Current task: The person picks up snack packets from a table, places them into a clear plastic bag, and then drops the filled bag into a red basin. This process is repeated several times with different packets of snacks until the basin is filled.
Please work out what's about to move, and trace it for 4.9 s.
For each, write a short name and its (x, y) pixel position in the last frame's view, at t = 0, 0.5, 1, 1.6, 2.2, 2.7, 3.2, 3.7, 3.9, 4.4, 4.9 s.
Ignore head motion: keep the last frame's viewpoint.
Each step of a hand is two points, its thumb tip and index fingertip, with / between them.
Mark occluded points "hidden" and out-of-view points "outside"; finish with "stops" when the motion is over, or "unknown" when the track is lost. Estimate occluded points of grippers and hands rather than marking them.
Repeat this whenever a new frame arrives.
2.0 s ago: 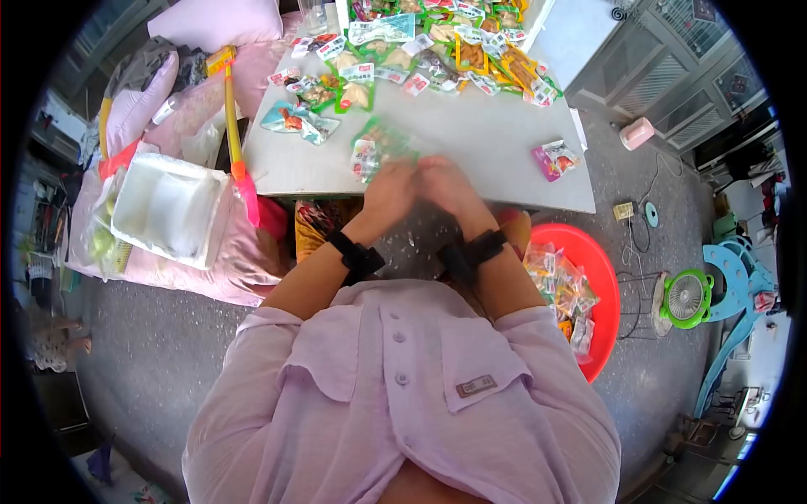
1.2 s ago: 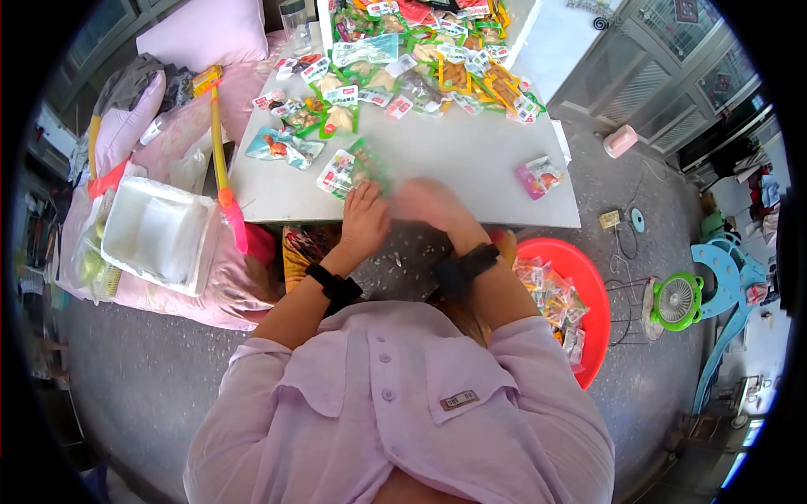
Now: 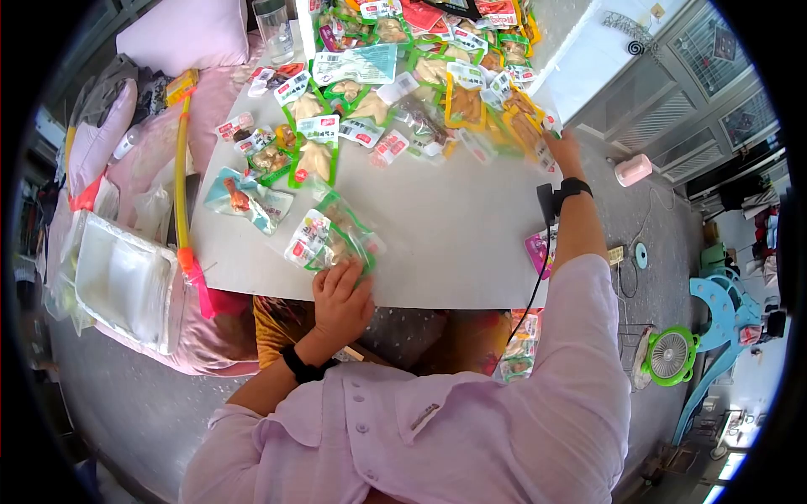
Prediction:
clear plastic bag with green snack packets: (333, 236) (329, 243) (328, 251) (325, 260) (332, 285) (331, 283) (332, 273) (330, 284) (336, 291) (339, 294) (332, 294)
green snack packet with white label: hidden hidden (499, 198) (470, 228) (414, 347) (422, 328) (421, 306) (417, 310) (410, 302) (369, 275) hidden
yellow snack packet with white label: (526, 126) (504, 146) (482, 160) stops
left hand: (365, 297)/(367, 280) (365, 299)/(367, 284) (365, 301)/(369, 287) (358, 310)/(356, 302) (379, 348)/(380, 340) (365, 311)/(361, 293) (372, 305)/(366, 295) (370, 306)/(365, 303) (376, 313)/(370, 310) (379, 325)/(375, 323) (376, 343)/(377, 333)
right hand: (545, 134)/(559, 132) (515, 166)/(530, 159) (505, 196)/(517, 185) (494, 239)/(496, 227) (444, 342)/(437, 329) (456, 334)/(448, 327) (451, 314)/(445, 309) (446, 312)/(439, 308) (437, 307)/(429, 300) (392, 294)/(386, 291) (385, 303)/(379, 308)

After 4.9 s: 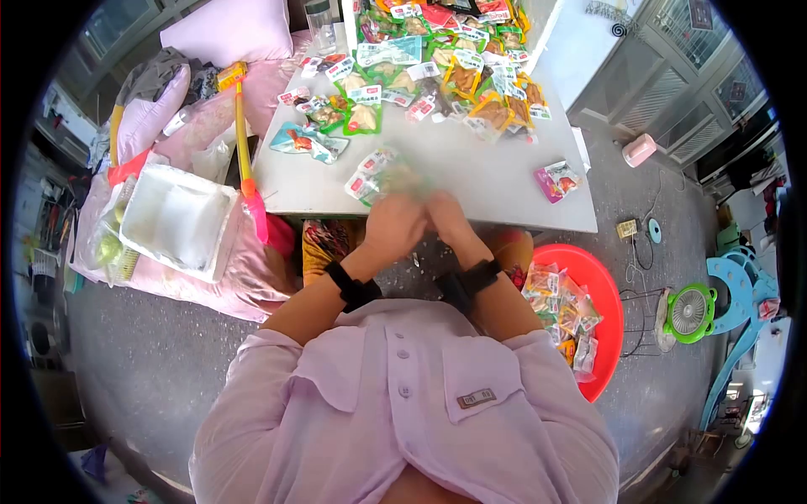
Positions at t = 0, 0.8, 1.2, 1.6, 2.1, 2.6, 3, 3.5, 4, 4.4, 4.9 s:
clear plastic bag with green snack packets: (388, 178) (411, 190) (457, 264) (589, 297) (555, 351) (556, 348) hidden hidden hidden hidden hidden
clear plastic zip bag: hidden hidden hidden hidden hidden hidden hidden hidden hidden (195, 184) (369, 179)
left hand: (419, 228)/(421, 214) (398, 167)/(399, 164) (415, 228)/(422, 223) (394, 273)/(393, 272) (386, 286)/(383, 286) (384, 285)/(382, 282) (362, 267)/(360, 263) (198, 217)/(190, 210) (193, 227)/(192, 229) (199, 192)/(202, 195) (392, 191)/(390, 197)
right hand: (426, 201)/(420, 207) (446, 196)/(458, 162) (472, 255)/(476, 251) (600, 299)/(598, 301) (578, 359)/(578, 359) (574, 367)/(574, 367) (540, 258)/(546, 252) (502, 256)/(508, 247) (501, 256)/(508, 247) (505, 254)/(509, 247) (457, 200)/(457, 194)

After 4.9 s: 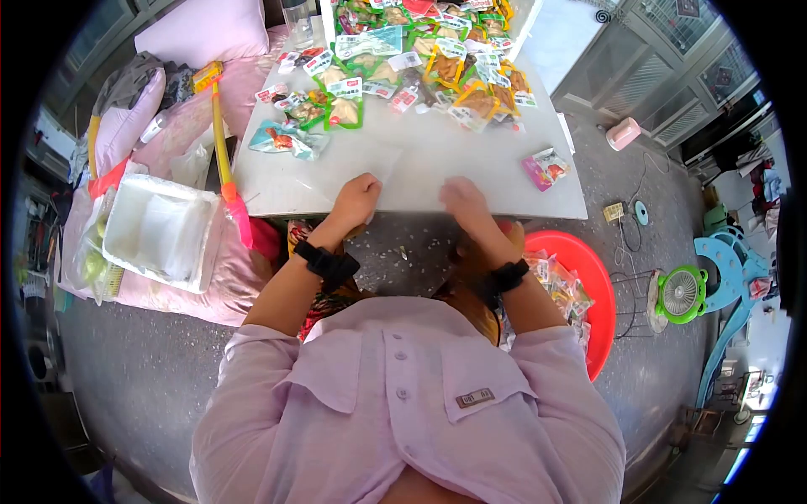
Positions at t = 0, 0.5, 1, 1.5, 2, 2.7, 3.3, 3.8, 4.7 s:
clear plastic zip bag: (353, 174) (365, 169) (363, 169) (374, 158) (375, 162) (388, 167) (396, 169) (402, 169) (385, 158)
yellow snack packet with white label: (474, 106) (474, 106) (474, 106) (479, 105) (496, 130) (470, 196) (432, 172) (420, 167) (395, 150)
left hand: (378, 185)/(376, 191) (390, 179)/(391, 186) (393, 185)/(389, 166) (406, 186)/(407, 168) (407, 190)/(407, 179) (422, 188)/(422, 178) (436, 193)/(444, 182) (432, 197)/(441, 183) (425, 190)/(428, 180)
right hand: (446, 192)/(446, 185) (415, 181)/(413, 183) (417, 170)/(417, 171) (477, 128)/(483, 129) (506, 147)/(508, 140) (506, 195)/(503, 189) (462, 179)/(460, 172) (459, 182)/(459, 177) (489, 106)/(495, 90)

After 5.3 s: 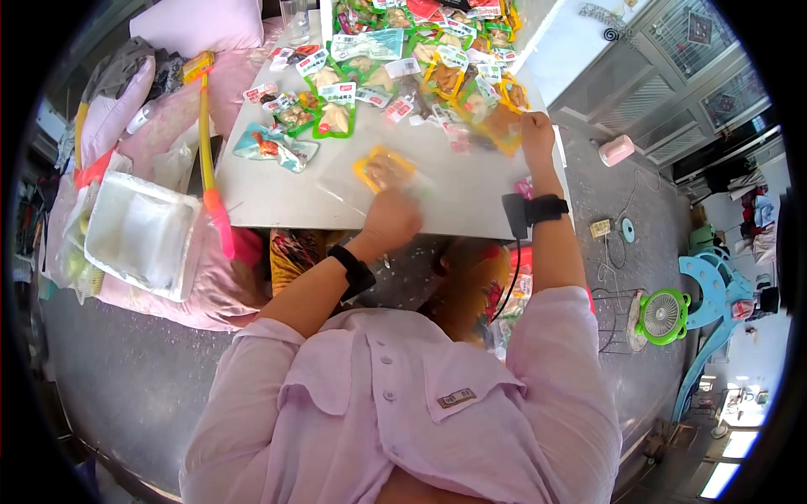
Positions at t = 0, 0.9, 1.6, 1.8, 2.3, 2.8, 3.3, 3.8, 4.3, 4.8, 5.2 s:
yellow snack packet with white label: (501, 127) (447, 247) (458, 234) (447, 231) (397, 204) (374, 195) (366, 187) (368, 182) (368, 183) (359, 186) (375, 202)
yellow snack packet with white label: (446, 73) (446, 73) (446, 73) (446, 73) (446, 73) (446, 73) (446, 73) (446, 73) (446, 72) (435, 166) (431, 247)
left hand: (415, 220)/(416, 207) (443, 234)/(452, 230) (408, 217)/(401, 214) (409, 213)/(403, 213) (410, 223)/(408, 218) (404, 230)/(402, 227) (405, 231)/(402, 206) (407, 232)/(401, 202) (406, 232)/(400, 203) (400, 229)/(399, 201) (424, 256)/(436, 245)
right hand: (525, 114)/(523, 118) (474, 251)/(464, 241) (480, 240)/(476, 232) (472, 234)/(467, 227) (430, 203)/(419, 198) (419, 211)/(414, 209) (453, 178)/(451, 177) (455, 87)/(458, 88) (450, 75)/(451, 75) (451, 180)/(449, 175) (452, 248)/(447, 240)

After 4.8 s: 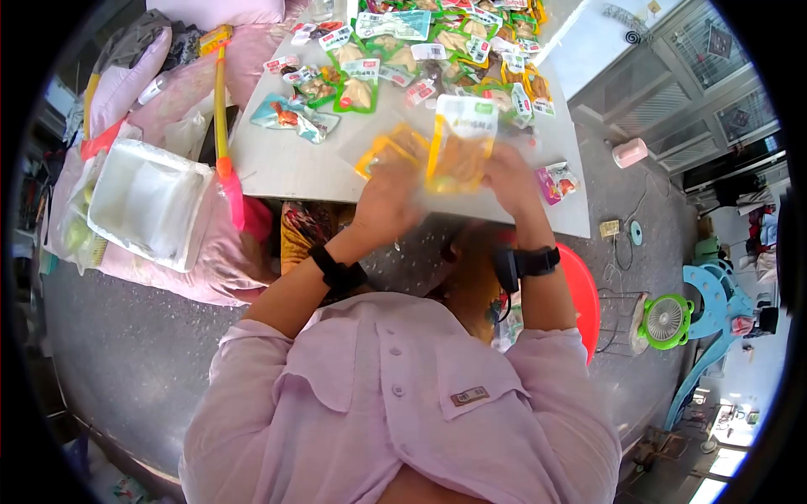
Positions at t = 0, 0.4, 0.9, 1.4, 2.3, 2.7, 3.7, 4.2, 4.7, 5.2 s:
clear plastic zip bag: (388, 151) (403, 166) (403, 166) (406, 171) (412, 175) (411, 175) (447, 177) (454, 302) (604, 312) (567, 339)
yellow snack packet with white label: (410, 140) (423, 152) (423, 152) (428, 155) hidden hidden hidden hidden hidden hidden
yellow snack packet with white label: (382, 159) (398, 175) (398, 175) (400, 173) (390, 178) hidden hidden hidden hidden hidden
yellow snack packet with white label: (460, 145) (453, 226) (470, 232) (473, 222) (433, 182) (419, 168) hidden hidden hidden hidden
left hand: (422, 205)/(423, 176) (447, 232)/(458, 223) (455, 232)/(449, 231) (430, 202)/(425, 200) (437, 218)/(440, 210) (434, 220)/(437, 211) (420, 194)/(422, 191) (437, 254)/(440, 252) (407, 248)/(406, 246) (363, 252)/(362, 252)
right hand: (477, 160)/(474, 155) (474, 228)/(468, 220) (490, 251)/(487, 237) (494, 236)/(493, 224) (458, 195)/(458, 193) (453, 188)/(453, 193) (480, 182)/(479, 181) (476, 292)/(475, 283) (595, 314)/(594, 309) (587, 340)/(586, 340)

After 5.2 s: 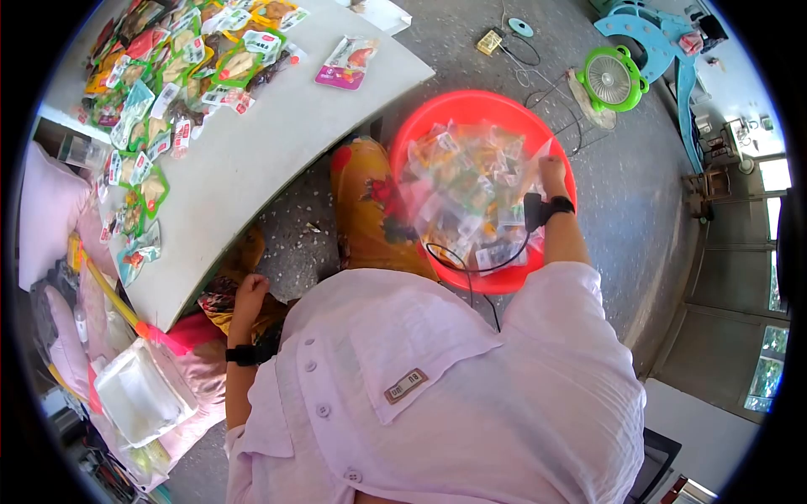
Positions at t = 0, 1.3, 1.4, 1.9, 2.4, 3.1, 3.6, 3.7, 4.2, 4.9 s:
clear plastic zip bag: hidden hidden hidden (135, 387) (125, 315) (175, 255) (170, 260) (167, 253) stops
left hand: (264, 282)/(265, 283) (138, 366)/(127, 367) (142, 383)/(130, 385) (143, 389)/(146, 389) (145, 313)/(149, 310) (197, 241)/(201, 245) (191, 245)/(196, 248) (188, 245)/(194, 248) (202, 232)/(192, 221) (202, 232)/(194, 222)
right hand: (541, 159)/(541, 160) (338, 174)/(334, 165) (338, 173)/(334, 165) (339, 174)/(335, 165) (238, 190)/(237, 179) (190, 221)/(200, 225) (202, 216)/(209, 219) (204, 207)/(211, 207) (197, 171)/(200, 163) (240, 77)/(242, 71)

